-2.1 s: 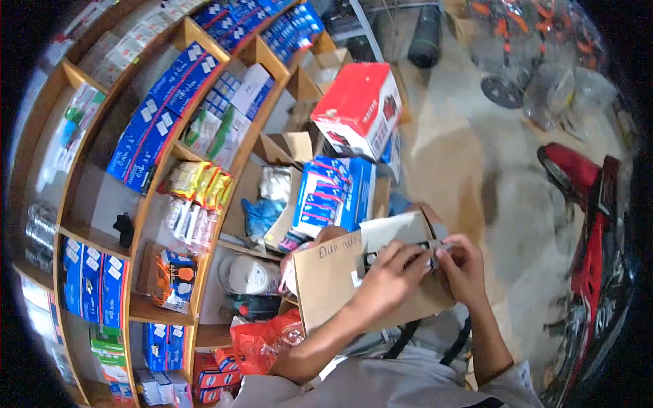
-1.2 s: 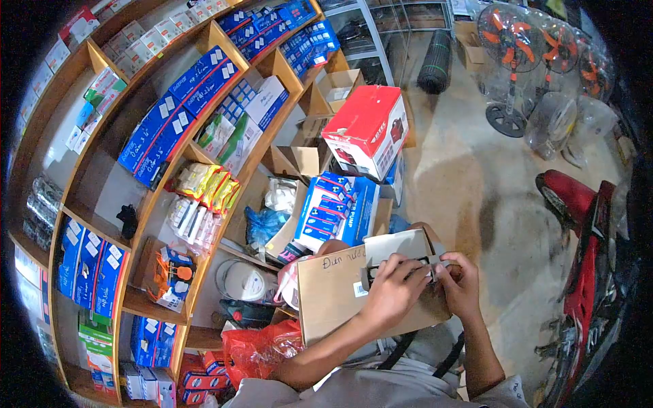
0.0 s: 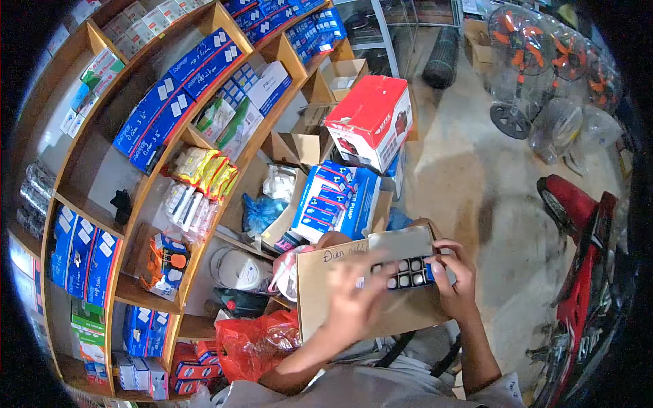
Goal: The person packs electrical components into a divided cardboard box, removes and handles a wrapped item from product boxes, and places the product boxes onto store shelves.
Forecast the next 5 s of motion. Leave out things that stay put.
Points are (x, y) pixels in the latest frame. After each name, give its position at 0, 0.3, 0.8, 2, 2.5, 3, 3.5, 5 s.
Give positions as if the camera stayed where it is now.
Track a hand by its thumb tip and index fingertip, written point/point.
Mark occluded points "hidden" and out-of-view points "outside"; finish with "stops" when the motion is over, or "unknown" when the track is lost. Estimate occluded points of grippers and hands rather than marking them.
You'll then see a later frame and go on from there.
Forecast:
small blue MPE product box: (404, 271) (398, 272) (395, 270) (398, 272) (388, 274) (367, 281) (353, 280) (352, 242)
left hand: (379, 282)/(389, 268) (341, 276)/(329, 238) (380, 279)/(371, 249) (388, 294)/(401, 276) (374, 295)/(388, 279) (364, 302)/(361, 271) (348, 289)/(344, 267) (202, 243)/(193, 232)
right hand: (433, 265)/(432, 260) (424, 264)/(438, 228) (420, 267)/(427, 235) (410, 286)/(409, 267) (414, 279)/(404, 268) (386, 291)/(379, 265) (361, 286)/(359, 264) (350, 213)/(335, 227)

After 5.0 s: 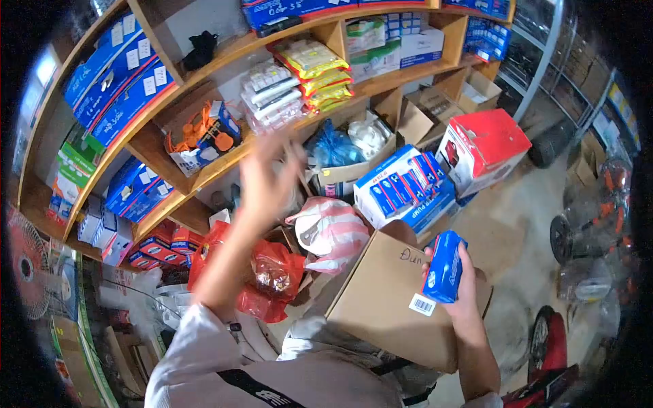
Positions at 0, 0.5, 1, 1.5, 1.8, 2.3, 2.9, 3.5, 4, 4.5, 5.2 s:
small blue MPE product box: (444, 267) (440, 267) (456, 267) (455, 265) (483, 220) (477, 217) (436, 265) (462, 236) (430, 258) (478, 227) (456, 237)
black cloth: (200, 50) (206, 43) (200, 10) (462, 241) (485, 267) (472, 254) (422, 187) (444, 213) (450, 196) (462, 230) (413, 188)
left hand: (299, 160)/(294, 138) (197, 40)/(199, 35) outside (462, 188)/(463, 170) (485, 276)/(483, 213) (471, 248)/(461, 194) (412, 164)/(410, 151) (452, 233)/(443, 200) (449, 209)/(448, 182) (462, 237)/(464, 203) (394, 174)/(407, 164)
right hand: (463, 243)/(438, 241) (450, 249)/(432, 242) (472, 252)/(453, 240) (476, 228)/(455, 210) (490, 220)/(479, 200) (478, 230)/(485, 191) (445, 248)/(447, 216) (466, 229)/(490, 198) (438, 243)/(441, 217) (485, 221)/(498, 195) (477, 228)/(477, 199)

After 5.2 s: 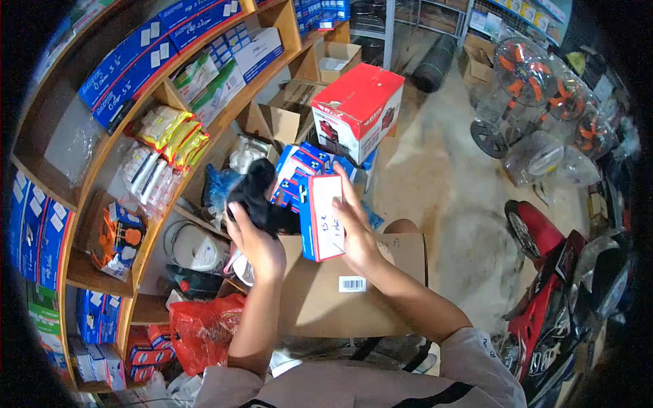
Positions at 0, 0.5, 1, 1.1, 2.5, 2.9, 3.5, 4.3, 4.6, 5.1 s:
small blue MPE product box: (322, 217) (317, 243) (312, 267) (311, 267) (358, 169) (343, 96) (356, 88) stops
black cloth: (259, 199) (319, 217) (280, 220) (272, 215) (351, 290) (341, 272) (330, 244) (343, 265) (338, 265) (330, 288)
left hand: (231, 200)/(245, 181) (320, 244)/(305, 196) (277, 229)/(273, 200) (266, 223)/(265, 199) (354, 320)/(356, 292) (345, 300)/(348, 271) (339, 261)/(341, 234) (348, 289)/(350, 258) (344, 290)/(345, 259) (329, 297)/(330, 283)
right hand: (334, 199)/(330, 170) (330, 209)/(326, 176) (301, 241)/(285, 235) (298, 244)/(281, 234) (360, 156)/(363, 154) (341, 102)/(354, 95) (359, 98)/(357, 86) (305, 172)/(303, 146) (316, 163)/(312, 148) (329, 153)/(333, 144)

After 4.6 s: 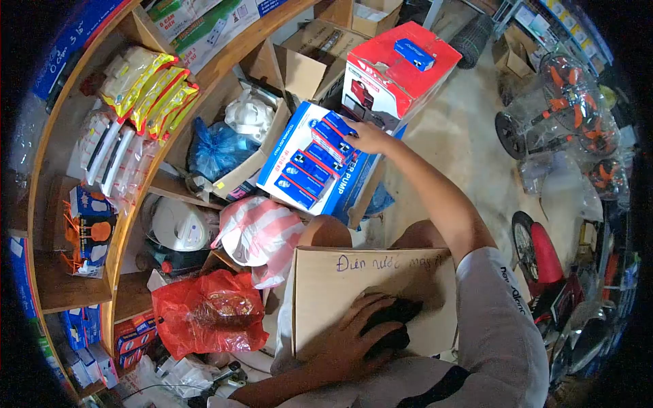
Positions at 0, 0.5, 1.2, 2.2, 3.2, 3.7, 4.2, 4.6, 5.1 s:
small blue MPE product box: (341, 125) (356, 115) (424, 260) (420, 376) (413, 373) (425, 311) (418, 314) (394, 349) (415, 304)
black cloth: (388, 324) (370, 342) (389, 399) outside (349, 406) (401, 388) (420, 384) (378, 360) (377, 359)
left hand: (390, 353)/(401, 323) (368, 353)/(370, 337) outside/(380, 363) outside outside/(365, 365) (421, 383)/(414, 367) (432, 379)/(435, 371) (390, 349)/(386, 344) (389, 349)/(378, 331)
right hand: (345, 138)/(341, 116) (369, 132)/(374, 120) (489, 277)/(449, 232) outside/(421, 390) outside/(407, 382) (451, 324)/(458, 273) (448, 316)/(434, 282) (410, 360)/(396, 301) (462, 294)/(449, 258)

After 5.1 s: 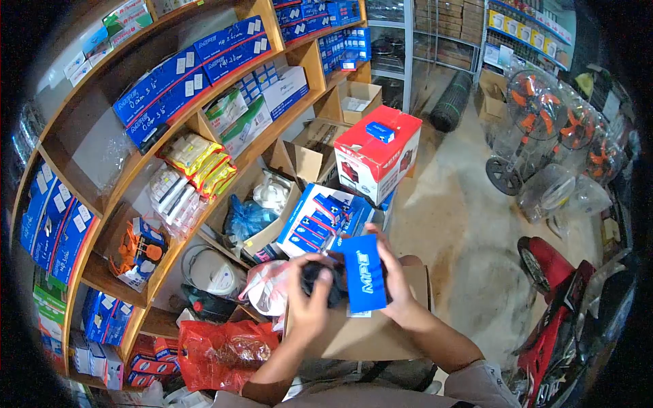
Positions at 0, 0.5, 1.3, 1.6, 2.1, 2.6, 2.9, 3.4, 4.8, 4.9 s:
small blue MPE product box: (363, 273) (351, 302) (352, 309) (340, 257) (358, 283) (351, 308) (388, 320) (382, 172) (372, 134) (374, 134)
black cloth: (321, 283) (313, 280) (310, 291) (293, 281) (329, 299) (313, 283) (335, 291) (348, 291) (347, 278) (346, 275)
left hand: (327, 273)/(318, 259) (322, 273)/(315, 255) (327, 285)/(329, 270) (302, 263)/(295, 263) (341, 296)/(334, 274) (321, 271)/(317, 257) (346, 284)/(346, 269) (353, 289)/(349, 272) (350, 286)/(350, 264) (351, 283)/(351, 260)
right hand: (376, 244)/(364, 226) (342, 289)/(331, 257) (340, 306)/(335, 261) (352, 268)/(351, 236) (352, 273)/(349, 241) (341, 302)/(337, 254) (375, 319)/(352, 277) (369, 160)/(367, 159) (365, 146)/(370, 134) (343, 178)/(345, 164)

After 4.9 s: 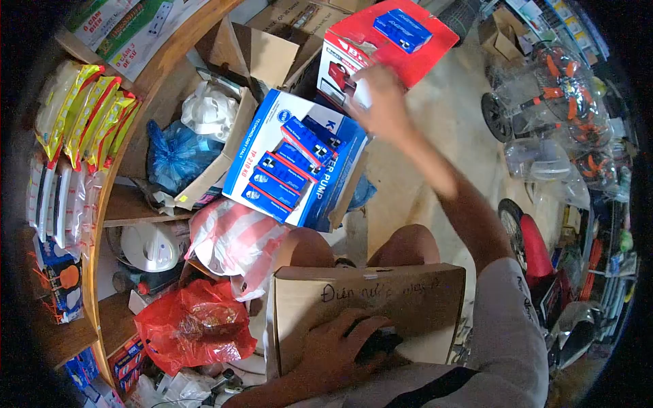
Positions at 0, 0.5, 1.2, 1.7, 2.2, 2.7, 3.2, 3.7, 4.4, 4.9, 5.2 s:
small blue MPE product box: (306, 141) (305, 135) (402, 233) (389, 378) (415, 390) (410, 394) (415, 344) (409, 356) (407, 364) (428, 354) (411, 362)
black cloth: (377, 344) (376, 346) (379, 365) (350, 391) (359, 400) outside (415, 404) (373, 392) (368, 400) outside outside
left hand: (384, 352)/(386, 317) (384, 351)/(379, 323) (386, 359)/(384, 346) (304, 379)/(352, 348) (346, 395)/(375, 360) (346, 405)/(400, 380) (439, 392)/(406, 385) (409, 382)/(382, 362) (378, 398)/(378, 361) (431, 407)/outside outside/(423, 394)
right hand: (347, 102)/(354, 77) (314, 161)/(317, 128) (450, 268)/(421, 237) (415, 394)/(420, 395) outside/(433, 407) outside/(466, 382) (460, 359)/(444, 331) (444, 374)/(422, 348) (443, 371)/(421, 350) (454, 348)/(437, 345) (446, 370)/(412, 345)

